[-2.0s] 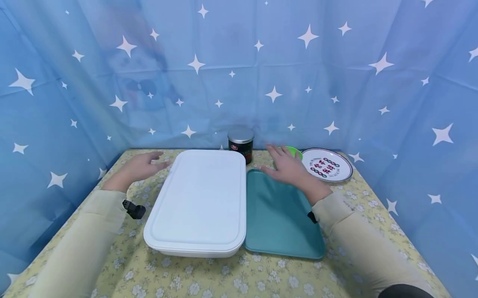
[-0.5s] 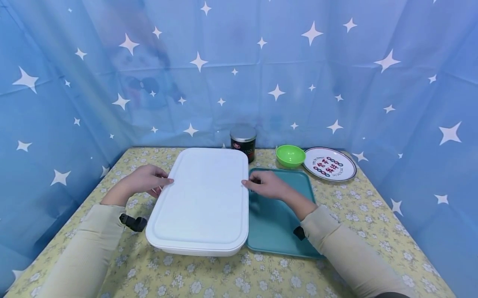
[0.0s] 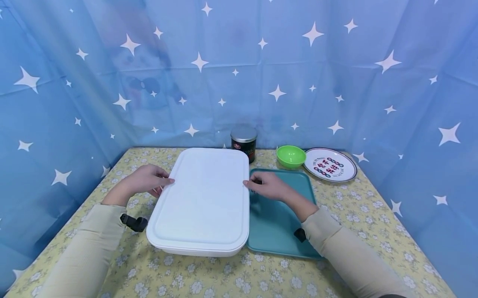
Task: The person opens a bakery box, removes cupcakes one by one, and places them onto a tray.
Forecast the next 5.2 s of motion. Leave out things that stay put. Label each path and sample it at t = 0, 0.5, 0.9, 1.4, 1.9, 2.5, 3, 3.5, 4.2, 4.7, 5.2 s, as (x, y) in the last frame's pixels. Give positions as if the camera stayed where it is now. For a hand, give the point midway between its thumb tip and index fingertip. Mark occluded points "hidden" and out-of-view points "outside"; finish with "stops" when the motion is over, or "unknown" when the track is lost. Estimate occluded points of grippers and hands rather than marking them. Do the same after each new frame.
white plastic box lid: (205, 195) (203, 193) (196, 188) (184, 179) (171, 175) (144, 176) (122, 177) (113, 175) (124, 189) (125, 194) (126, 199)
left hand: (178, 182) (176, 180) (169, 173) (154, 165) (140, 164) (113, 166) (93, 167) (78, 166) (93, 184) unknown
right hand: (253, 186) (252, 183) (245, 178) (233, 172) (220, 167) (196, 166) (177, 170) (164, 169) (166, 173) (163, 167) (186, 158)

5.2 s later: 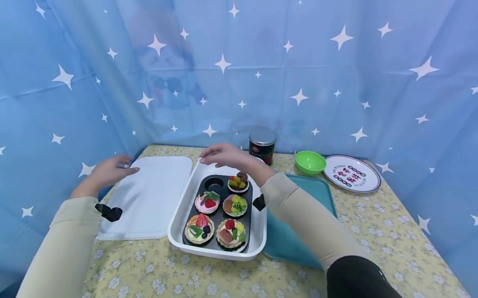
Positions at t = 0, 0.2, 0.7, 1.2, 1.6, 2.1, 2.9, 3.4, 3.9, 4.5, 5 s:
cupcake with orange fruit and chocolate topping: (238, 183) (238, 183) (238, 183) (239, 184) (240, 184) (241, 184) (241, 180) (239, 177) (245, 173) (260, 169) (269, 167)
left hand: (142, 163) (152, 165) (180, 172) (197, 177) stops
right hand: (207, 159) (221, 160) (243, 175) (243, 182) (243, 183) (245, 182) (243, 180) (242, 177) (246, 173) (262, 168) (270, 166)

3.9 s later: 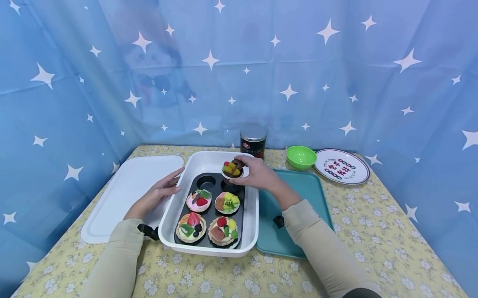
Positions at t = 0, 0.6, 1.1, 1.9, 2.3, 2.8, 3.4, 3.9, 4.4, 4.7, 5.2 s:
cupcake with orange fruit and chocolate topping: (233, 169) (248, 164) (257, 162) (273, 164) (274, 167) stops
right hand: (237, 170) (252, 164) (261, 162) (278, 164) (278, 166) (279, 168) (279, 169) (279, 169) (277, 167) (276, 163) (268, 164)

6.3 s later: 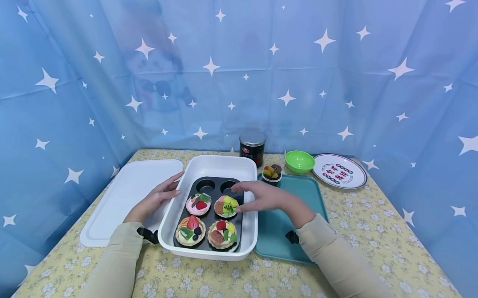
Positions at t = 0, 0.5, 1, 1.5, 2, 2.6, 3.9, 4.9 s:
cupcake with kiwi and yellow fruit topping: (226, 207) (226, 207) (226, 207) (226, 208) (226, 208) (225, 205) (247, 183) (276, 175)
right hand: (239, 200) (233, 206) (231, 207) (231, 207) (231, 208) (229, 205) (252, 186) (281, 178)

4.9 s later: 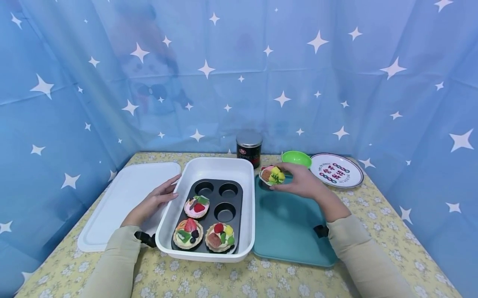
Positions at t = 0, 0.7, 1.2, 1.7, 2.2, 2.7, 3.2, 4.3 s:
cupcake with kiwi and yellow fruit topping: (273, 175) (285, 174) (290, 176) stops
right hand: (277, 179) (289, 176) (295, 178) (293, 180) (295, 179) (295, 178) (295, 173) (293, 171)

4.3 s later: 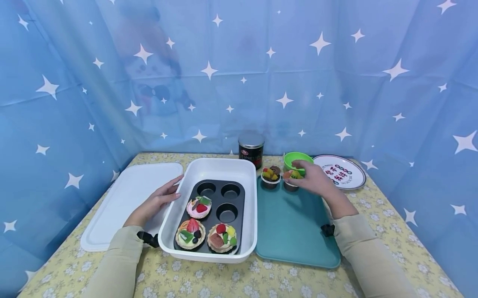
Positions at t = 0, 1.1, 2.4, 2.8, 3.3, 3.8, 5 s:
pink frosted strawberry cupcake: (199, 207) (199, 207) (198, 207) (197, 208) (196, 205) (200, 200) (233, 185)
right hand: (295, 172) (260, 171) (203, 208) (203, 208) (201, 206) (203, 201) (235, 186)

